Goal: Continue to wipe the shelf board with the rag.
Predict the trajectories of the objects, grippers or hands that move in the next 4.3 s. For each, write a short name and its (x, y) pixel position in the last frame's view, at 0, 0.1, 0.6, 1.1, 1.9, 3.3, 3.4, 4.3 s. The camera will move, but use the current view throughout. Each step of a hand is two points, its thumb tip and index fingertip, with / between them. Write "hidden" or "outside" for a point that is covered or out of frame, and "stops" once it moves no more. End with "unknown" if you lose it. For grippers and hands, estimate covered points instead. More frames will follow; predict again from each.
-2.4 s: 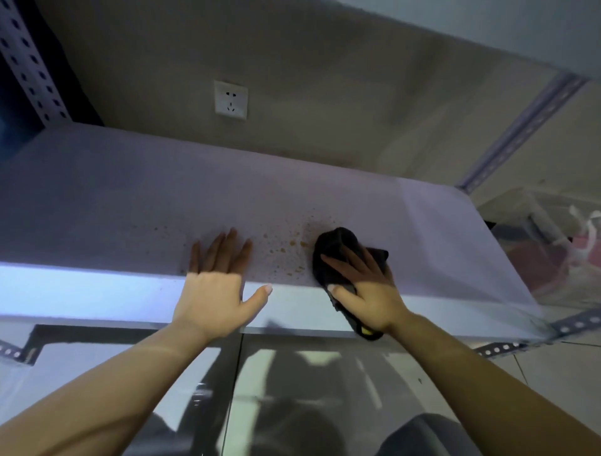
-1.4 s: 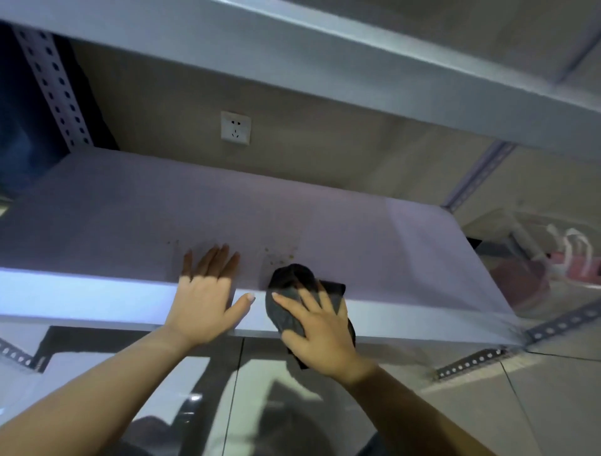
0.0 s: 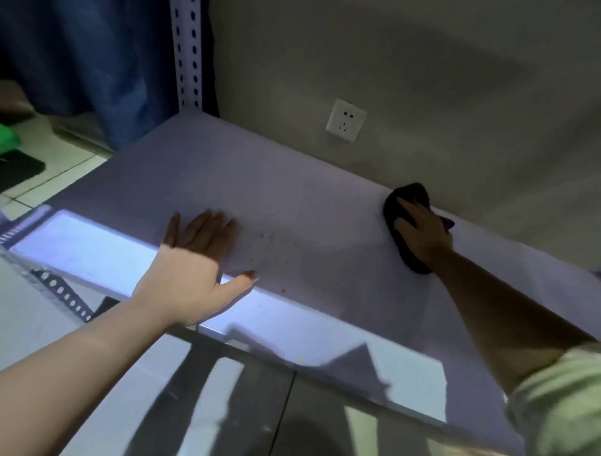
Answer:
dark gray and yellow rag: (413, 226) (411, 221) (340, 308) (342, 237) (297, 188) (201, 176) (196, 190) (228, 277)
left hand: (251, 273)/(229, 224) (252, 273)/(229, 218) (242, 258)/(224, 217) (217, 248)/(198, 216) (192, 231)/(156, 185) (154, 226)/(122, 182) (140, 225)/(115, 180) (138, 228)/(113, 258)
right hand: (396, 215)/(399, 198) (387, 210)/(395, 196) (297, 323)/(300, 272) (305, 229)/(322, 206) (275, 181)/(272, 164) (166, 141)/(182, 166) (169, 169)/(168, 179) (184, 297)/(204, 256)

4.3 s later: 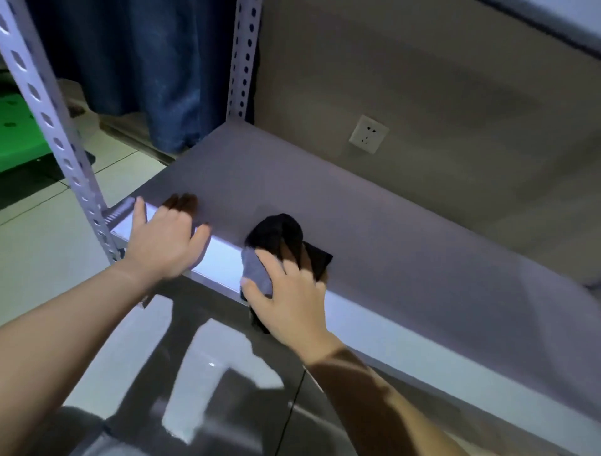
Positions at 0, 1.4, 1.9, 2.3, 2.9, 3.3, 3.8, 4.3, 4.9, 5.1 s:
dark gray and yellow rag: (279, 263) (227, 182) (340, 233) (372, 289) (385, 315) (380, 316) (421, 244) (384, 285) (370, 279) (380, 260)
left hand: (206, 220)/(187, 242) (184, 255)/(152, 232) (195, 243)/(155, 220) (291, 272)/(269, 275) (402, 301)/(375, 250) (376, 265)/(364, 258) (369, 210)/(380, 207) (325, 282)/(337, 279) (336, 240)/(328, 230) (292, 251)/(282, 237)
right hand: (247, 276)/(260, 245) (207, 187)/(207, 165) (320, 234)/(326, 212) (372, 281)/(362, 259) (420, 322)/(404, 281) (410, 309)/(403, 308) (474, 244)/(480, 245) (417, 332)/(418, 328) (360, 314)/(342, 283) (367, 281)/(357, 251)

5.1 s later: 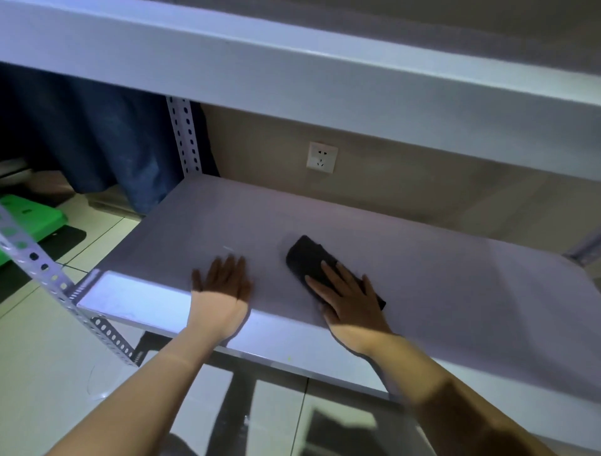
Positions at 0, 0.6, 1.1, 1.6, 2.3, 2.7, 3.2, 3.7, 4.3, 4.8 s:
dark gray and yellow rag: (331, 278) (300, 262) (309, 260) (220, 239) (320, 262) (271, 285) (408, 331) (326, 324) (227, 328) (351, 327)
left hand: (247, 287)/(242, 275) (238, 280)/(227, 270) (215, 283)/(212, 273) (196, 281)/(187, 271) (202, 286)/(196, 277) (211, 282)/(214, 268) (247, 302)/(249, 279) (242, 304)/(246, 280) (194, 306)/(189, 314) (213, 307)/(205, 303)
right hand: (321, 302)/(308, 274) (279, 262)/(282, 238) (298, 262)/(294, 242) (209, 241)/(201, 228) (301, 261)/(310, 244) (252, 294)/(256, 265) (380, 329)/(389, 304) (313, 339)/(303, 310) (206, 339)/(202, 300) (339, 330)/(331, 298)

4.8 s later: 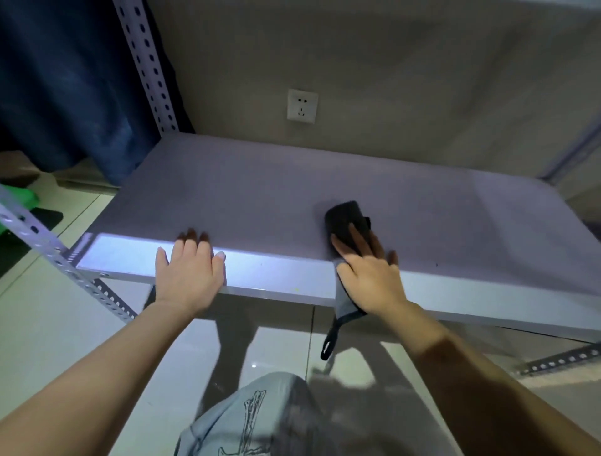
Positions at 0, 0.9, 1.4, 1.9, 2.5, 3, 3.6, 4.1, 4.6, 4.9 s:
dark gray and yellow rag: (352, 256) outside outside outside (571, 307) (479, 256) (576, 275) (492, 309) (538, 330) hidden
left hand: (217, 253)/(208, 253) (512, 287)/(487, 254) (516, 289)/(487, 257) (513, 289)/(487, 257) (505, 289)/(472, 270) (432, 269)/(410, 248) (430, 261)/(413, 241) (429, 294)/(411, 265) (494, 329)/(470, 272) outside
right hand: (341, 260)/(331, 233) outside (593, 266)/(595, 249) (598, 281)/outside (539, 307)/(519, 286) (448, 255)/(434, 232) (556, 263)/(557, 246) (462, 307)/(444, 277) (522, 336)/(477, 311) outside

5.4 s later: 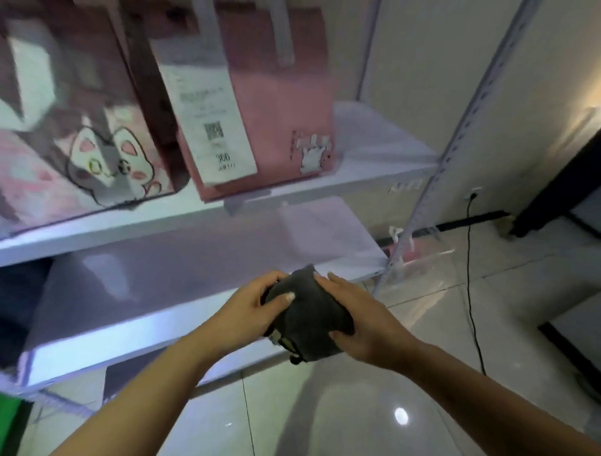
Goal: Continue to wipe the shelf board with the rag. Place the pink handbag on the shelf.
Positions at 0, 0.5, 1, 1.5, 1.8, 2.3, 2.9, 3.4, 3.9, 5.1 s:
dark gray and yellow rag: (308, 315) (367, 257) (456, 189) (441, 164) (406, 152) (386, 152) (390, 144) (399, 145) stops
plain pink handbag with receipt: (254, 103) (254, 103) (254, 103) (254, 103) (254, 103) (254, 103) (254, 103) (254, 103) (262, 107) (280, 112)
left hand: (293, 291)/(300, 290) (336, 215)/(327, 195) (557, 122)/(451, 176) (431, 157)/(431, 148) (393, 131)/(400, 115) (381, 141)/(374, 131) (388, 146)/(385, 142) (343, 132)/(328, 99) (210, 101)/(173, 49) (212, 121)/(202, 74)
right hand: (321, 324)/(315, 270) (405, 226)/(394, 166) (514, 142)/(496, 126) (471, 126)/(463, 109) (431, 111)/(419, 97) (410, 135)/(387, 131) (407, 148)/(395, 136) (392, 127)/(373, 100) (322, 73)/(328, 49) (330, 85)/(332, 72)

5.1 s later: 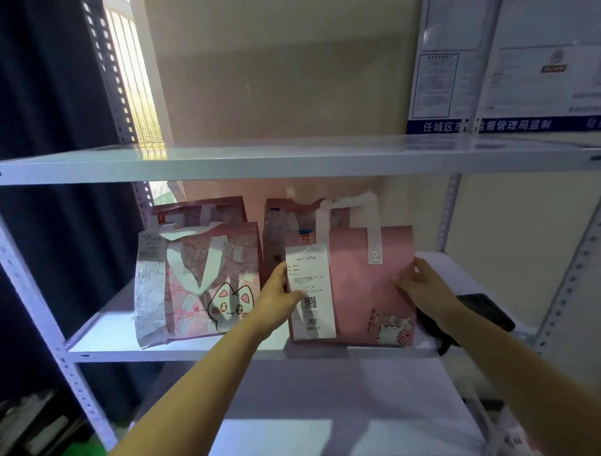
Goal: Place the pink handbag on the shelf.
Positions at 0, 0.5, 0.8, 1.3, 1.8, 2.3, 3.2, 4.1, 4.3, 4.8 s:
plain pink handbag with receipt: (351, 287) (369, 295) (371, 297) (356, 282) (339, 284) (339, 284) (339, 284) (339, 284) (339, 284) hidden
pink patterned handbag with large cat and receipt: (199, 284) (199, 284) (199, 284) (199, 284) (199, 284) (217, 282) (189, 311) (126, 172) (88, 80) (119, 87)
left hand: (300, 294)/(299, 265) (312, 304)/(310, 275) (323, 316)/(308, 281) (313, 292)/(297, 258) (206, 283)/(213, 259) (139, 300)/(140, 276) (93, 305)/(98, 300) outside outside (6, 87)/outside
right hand: (392, 275)/(395, 263) (420, 282)/(417, 265) (416, 288)/(416, 258) (388, 287)/(415, 248) (259, 287)/(271, 250) (231, 282)/(252, 256) (207, 306)/(210, 250) (157, 160)/outside (132, 60)/outside (146, 66)/outside

